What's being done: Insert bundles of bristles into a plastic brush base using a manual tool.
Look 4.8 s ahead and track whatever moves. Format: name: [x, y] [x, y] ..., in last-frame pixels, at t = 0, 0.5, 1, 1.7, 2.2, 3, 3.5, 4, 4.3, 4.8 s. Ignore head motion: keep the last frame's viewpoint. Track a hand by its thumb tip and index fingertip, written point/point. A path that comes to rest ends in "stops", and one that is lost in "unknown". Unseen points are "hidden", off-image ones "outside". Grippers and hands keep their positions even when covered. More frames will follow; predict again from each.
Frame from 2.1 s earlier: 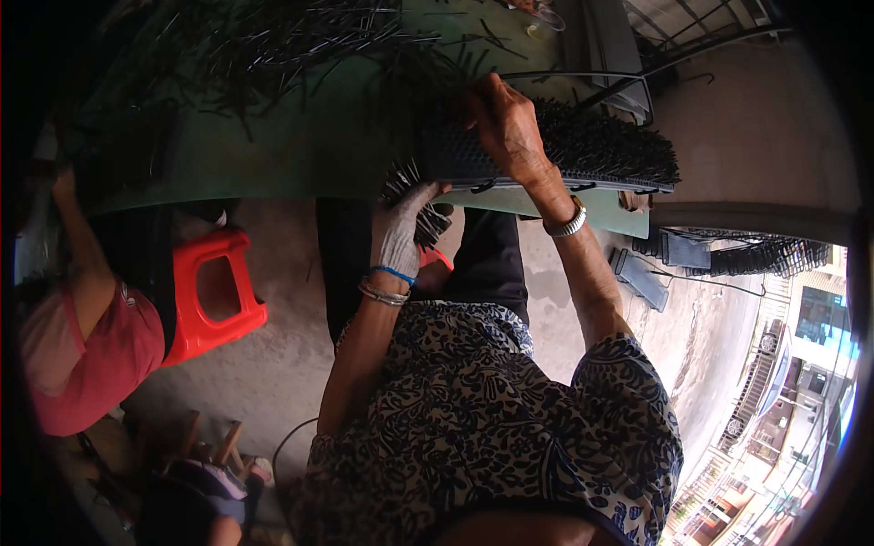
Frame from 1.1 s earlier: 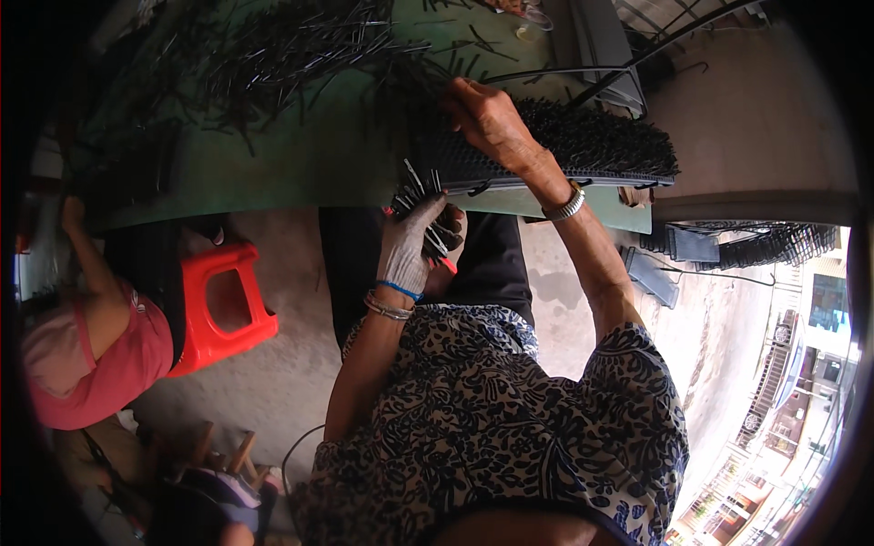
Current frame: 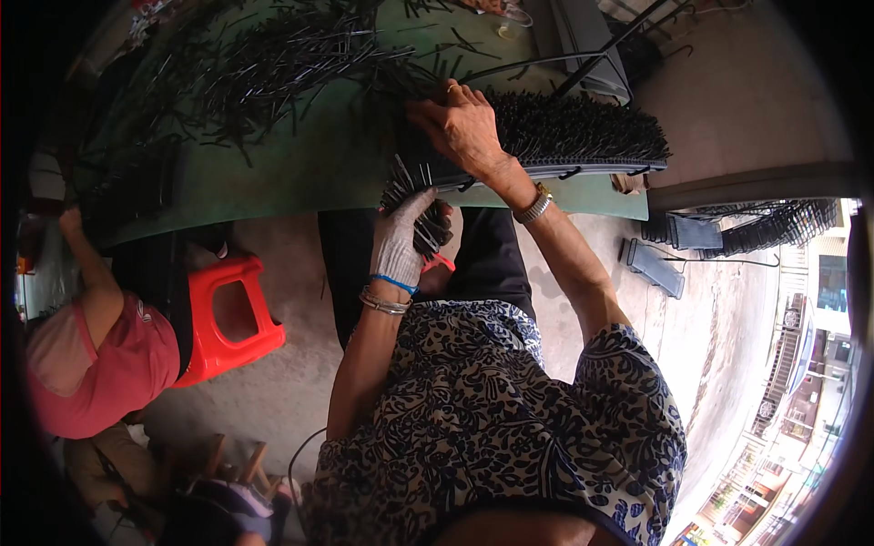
right hand: [420, 120]/[414, 103] [429, 165]/[426, 151] [453, 164]/[449, 166] [468, 103]/[466, 101] [464, 101]/[461, 99] [463, 102]/[460, 99] [464, 102]/[462, 100] [460, 109]/[458, 105] [449, 116]/[440, 106] [441, 117]/[442, 105]

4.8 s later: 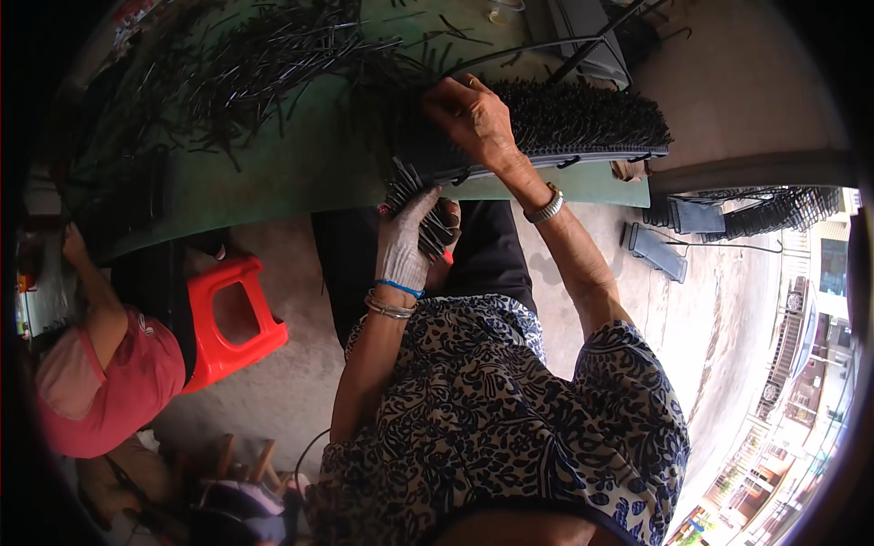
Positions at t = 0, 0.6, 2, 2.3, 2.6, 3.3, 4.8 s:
bundle of black bristles: [421, 210] [421, 210] [418, 207] [426, 203] [425, 204] [420, 202] [439, 208]
left hand: [434, 187]/[439, 192] [434, 188]/[439, 189] [430, 178]/[435, 182] [442, 179]/[443, 185] [443, 183]/[444, 191] [433, 176]/[440, 174] [457, 183]/[459, 188]
right hand: [430, 109]/[431, 97] [436, 108]/[438, 100] [454, 144]/[450, 138] [468, 97]/[474, 92] [461, 102]/[465, 96] [478, 117]/[480, 116] [485, 98]/[493, 94]

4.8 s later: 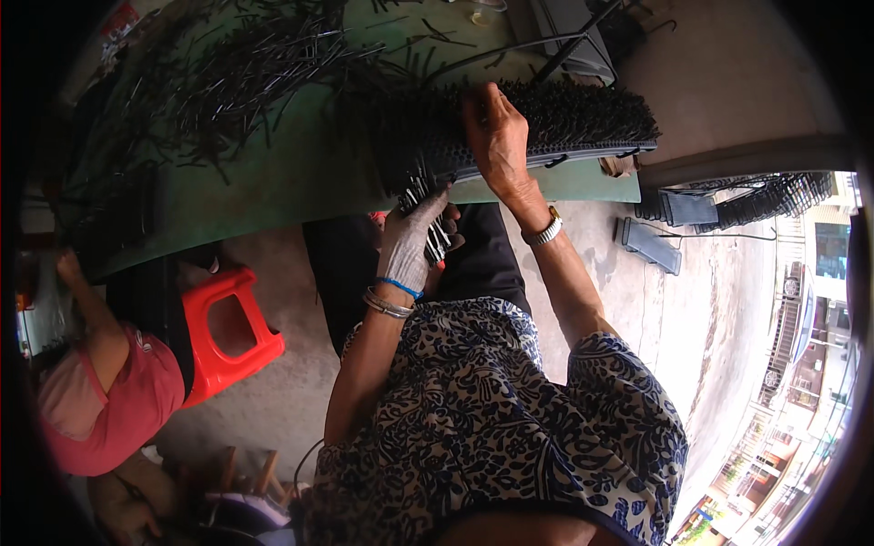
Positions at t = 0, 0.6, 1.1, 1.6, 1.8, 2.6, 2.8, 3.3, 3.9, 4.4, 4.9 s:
left hand: [444, 189]/[447, 193] [445, 193]/[453, 195] [443, 196]/[448, 200] [442, 191]/[446, 196] [448, 197]/[452, 202] [439, 194]/[447, 195] [434, 194]/[443, 196] [442, 196]/[445, 196] [427, 184]/[435, 185] [428, 189]/[443, 189] [430, 192]/[438, 189]
right hand: [469, 101]/[477, 96] [448, 108]/[451, 96] [458, 148]/[453, 144] [471, 114]/[472, 109] [458, 123]/[458, 109] [488, 110]/[492, 105] [485, 112]/[488, 105] [453, 162]/[448, 149] [485, 152]/[484, 146] [493, 127]/[498, 127] [475, 124]/[476, 122]

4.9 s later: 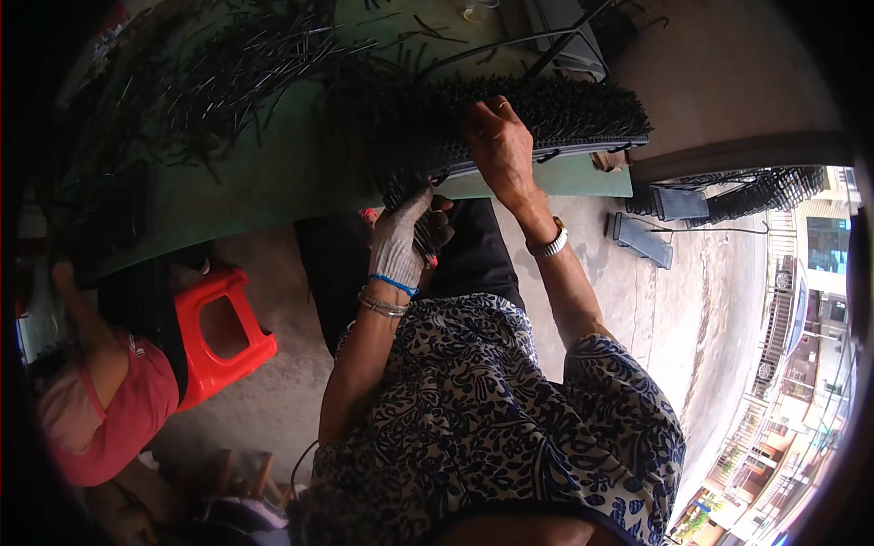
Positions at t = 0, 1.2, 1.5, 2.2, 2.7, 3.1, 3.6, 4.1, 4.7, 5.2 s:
right hand: [468, 120]/[470, 117] [443, 171]/[443, 173] [447, 172]/[446, 172] [469, 106]/[470, 102] [469, 107]/[474, 103] [457, 109]/[461, 108] [441, 105]/[449, 104] [448, 112]/[450, 107] [451, 111]/[448, 98] [442, 113]/[440, 98]

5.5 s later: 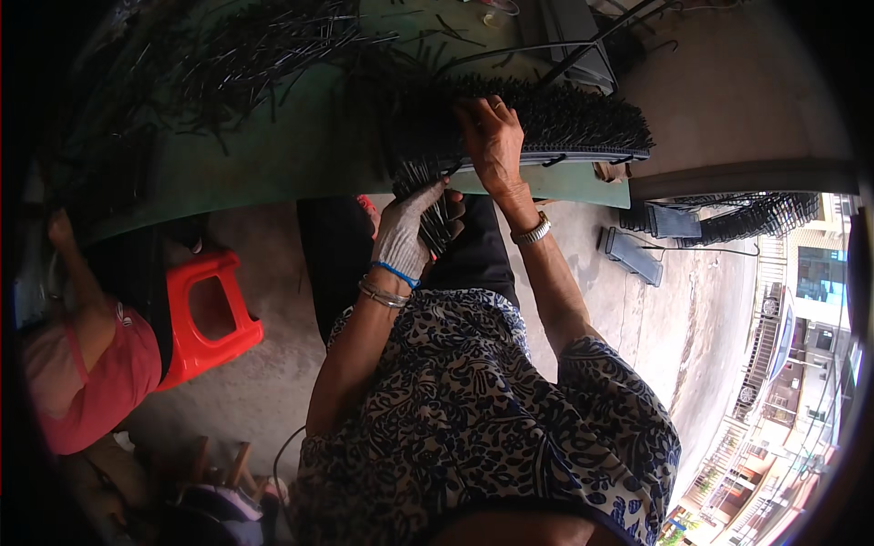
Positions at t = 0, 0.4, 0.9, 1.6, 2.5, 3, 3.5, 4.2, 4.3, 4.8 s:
right hand: [461, 112]/[461, 101] [463, 107]/[461, 96] [468, 118]/[462, 92] [471, 110]/[468, 95] [469, 112]/[468, 102] [473, 112]/[477, 109] [473, 114]/[480, 107] [468, 108]/[474, 103] stops

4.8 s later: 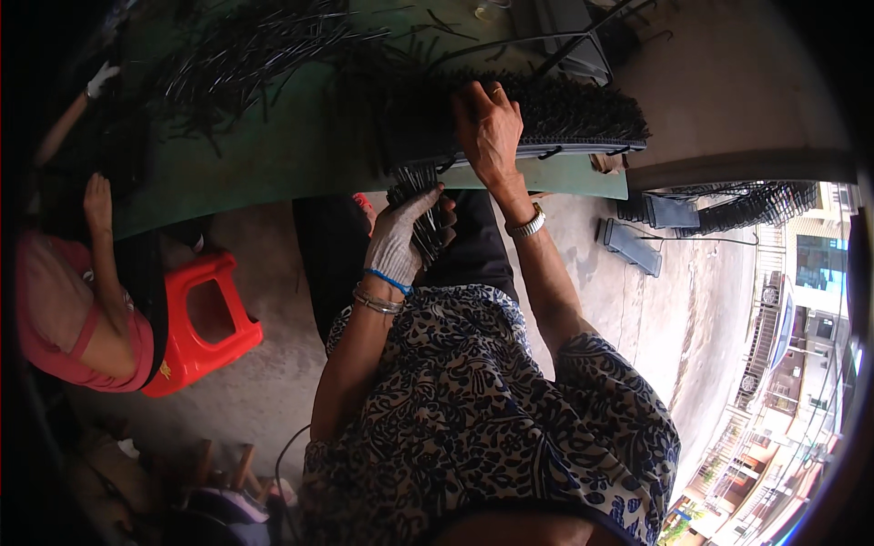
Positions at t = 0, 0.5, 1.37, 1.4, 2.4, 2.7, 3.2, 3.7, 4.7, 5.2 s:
left hand: [433, 190]/[441, 191] [435, 191]/[443, 192] [438, 188]/[444, 187] [437, 185]/[443, 185] [432, 181]/[439, 182] [433, 185]/[440, 185] [437, 191]/[443, 193] [435, 192]/[440, 192] [429, 183]/[439, 180] [417, 171]/[427, 169]
right hand: [458, 97]/[466, 93] [451, 93]/[458, 83] [475, 154]/[475, 149] [482, 145]/[482, 140] [493, 112]/[501, 107] [492, 112]/[500, 112] [488, 109]/[491, 109] [471, 122]/[472, 115] [446, 161]/[441, 159] [477, 101]/[480, 97]

